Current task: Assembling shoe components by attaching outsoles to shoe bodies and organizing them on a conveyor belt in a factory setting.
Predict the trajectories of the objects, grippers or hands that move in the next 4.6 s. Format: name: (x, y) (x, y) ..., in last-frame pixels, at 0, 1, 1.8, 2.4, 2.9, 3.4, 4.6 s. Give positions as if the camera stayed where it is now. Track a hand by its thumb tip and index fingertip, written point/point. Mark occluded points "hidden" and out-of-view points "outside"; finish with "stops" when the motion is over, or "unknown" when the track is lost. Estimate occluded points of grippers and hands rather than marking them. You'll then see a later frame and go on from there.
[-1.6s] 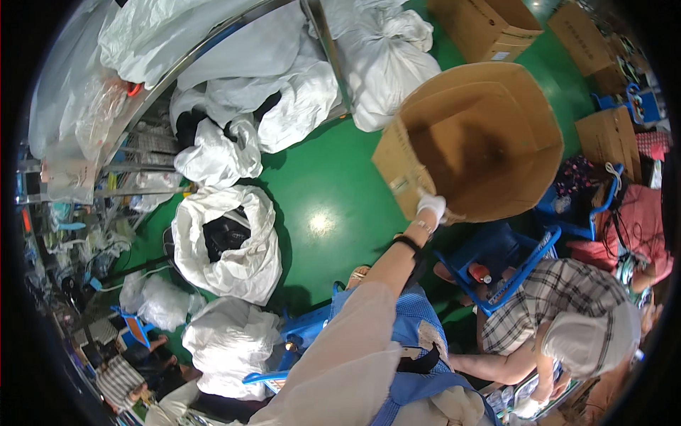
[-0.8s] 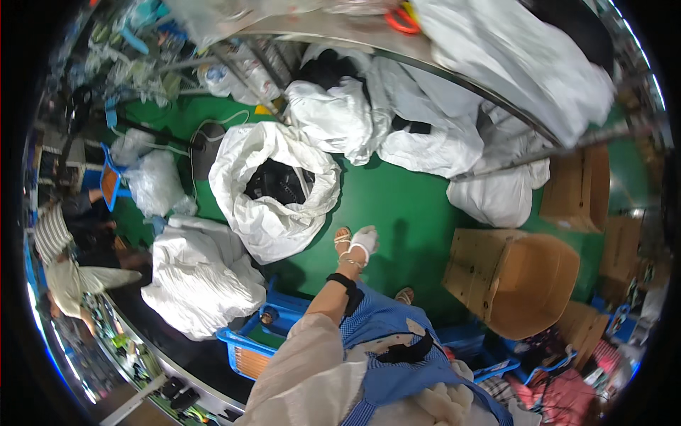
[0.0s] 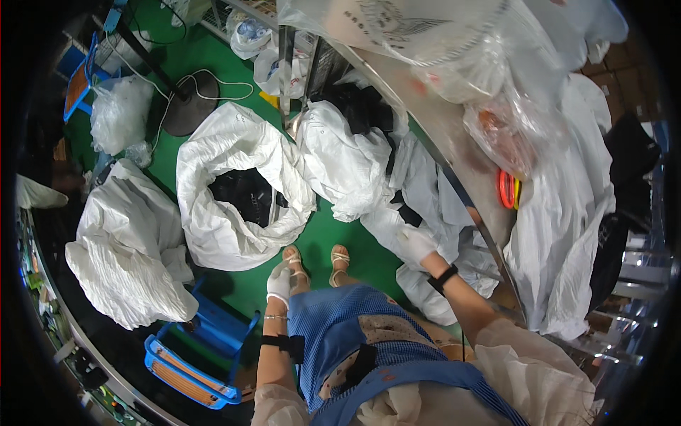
stack of black perforated shoe inserts: hidden (381, 116) (383, 123) (390, 115) (316, 231) (324, 235) (317, 227)
left hand: (287, 267)/(288, 261) (361, 118)/(354, 107) (357, 128)/(350, 119) (368, 120)/(366, 117) (310, 229)/(308, 222) (330, 234)/(315, 230) (309, 142)/(312, 127)
right hand: (399, 236)/(400, 236) (367, 118)/(373, 116) (387, 116)/(390, 117) (405, 120)/(405, 116) (338, 229)/(333, 227) (334, 227)/(333, 230) (323, 170)/(321, 167)

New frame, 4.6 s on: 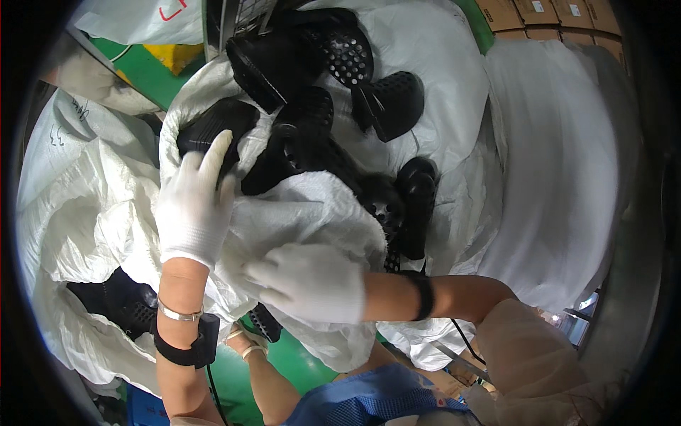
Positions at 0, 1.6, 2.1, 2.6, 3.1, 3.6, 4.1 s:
stack of black perforated shoe inserts: (264, 322) (264, 322) (264, 322) (264, 322) (264, 322) (272, 297) (296, 418)
stack of black perforated shoe inserts: (271, 66) (231, 109) (256, 412) (255, 374) (236, 326) (245, 324) outside
left hand: (217, 177)/(224, 129) (142, 177)/(150, 126) (206, 419)/(229, 397) (248, 386)/(234, 357) (230, 326)/(208, 312) (233, 324)/(230, 306) outside/(233, 413)
right hand: (268, 282)/(260, 265) (359, 72)/(347, 77) (279, 396)/(273, 384) (267, 361)/(260, 356) (271, 341)/(270, 342) (271, 268)/(264, 276) (276, 384)/(261, 386)

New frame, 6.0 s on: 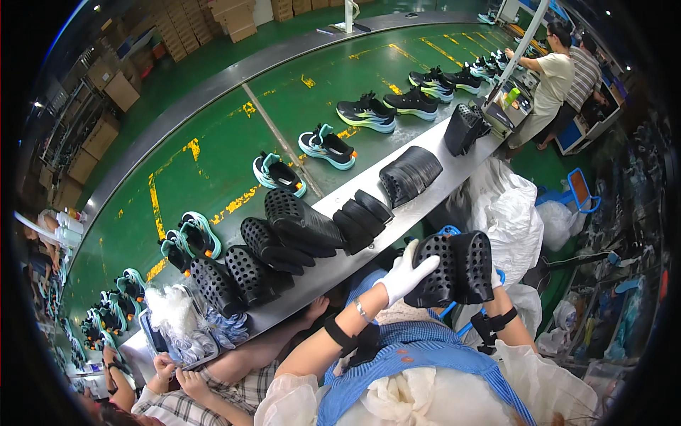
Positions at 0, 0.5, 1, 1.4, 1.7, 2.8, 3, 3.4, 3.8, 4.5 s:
stack of black perforated shoe inserts: (472, 267) (494, 191) (476, 148) (467, 141) (460, 139) (458, 149) (455, 158) (456, 162) (460, 158) (462, 152)
stack of black perforated shoe inserts: (431, 271) (460, 188) (449, 128) (440, 112) (435, 117) (439, 126) (437, 129) (438, 131) (441, 137) (444, 136)
left hand: (437, 259)/(415, 240) (459, 175)/(439, 172) (450, 135)/(437, 133) (440, 118)/(427, 120) (429, 122)/(423, 127) (434, 137)/(426, 133) (433, 139)/(424, 135) (435, 137)/(425, 135) (438, 144)/(428, 141) (422, 135)/(416, 136)
right hand: (472, 258)/(460, 262) (490, 173)/(478, 175) (474, 148)/(465, 150) (471, 148)/(460, 150) (470, 147)/(457, 149) (461, 162)/(452, 164) (461, 170)/(452, 171) (463, 179)/(461, 178) stops

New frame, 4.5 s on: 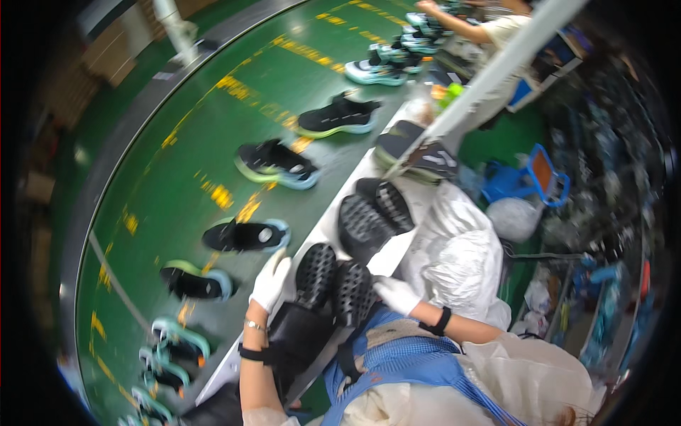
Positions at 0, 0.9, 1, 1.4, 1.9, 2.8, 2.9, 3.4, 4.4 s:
stack of black perforated shoe inserts: (353, 292) (355, 291) (355, 291) (355, 291) (355, 291) (358, 287) (362, 289) (365, 287) (368, 282)
stack of black perforated shoe inserts: (315, 275) (315, 275) (315, 275) (315, 275) (315, 275) (323, 272) (327, 273) (328, 265) (336, 265)
pair of black and teal sneakers: (172, 354) (174, 357) (175, 357) (197, 293) (220, 239) (212, 249) stops
left hand: (287, 264)/(283, 252) (168, 354)/(169, 368) (170, 350)/(171, 361) (199, 293)/(197, 291) (228, 237)/(217, 235) (321, 256)/(301, 248) (329, 255)/(313, 243) (319, 254)/(300, 246) (364, 241)/(341, 191)
right hand: (378, 292)/(374, 286) (409, 288)/(406, 287) (411, 289)/(408, 289) (406, 287)/(405, 285) (405, 283)/(400, 279) (368, 279)/(373, 261) (371, 282)/(373, 262) (378, 282)/(378, 267) (387, 206)/(395, 173)

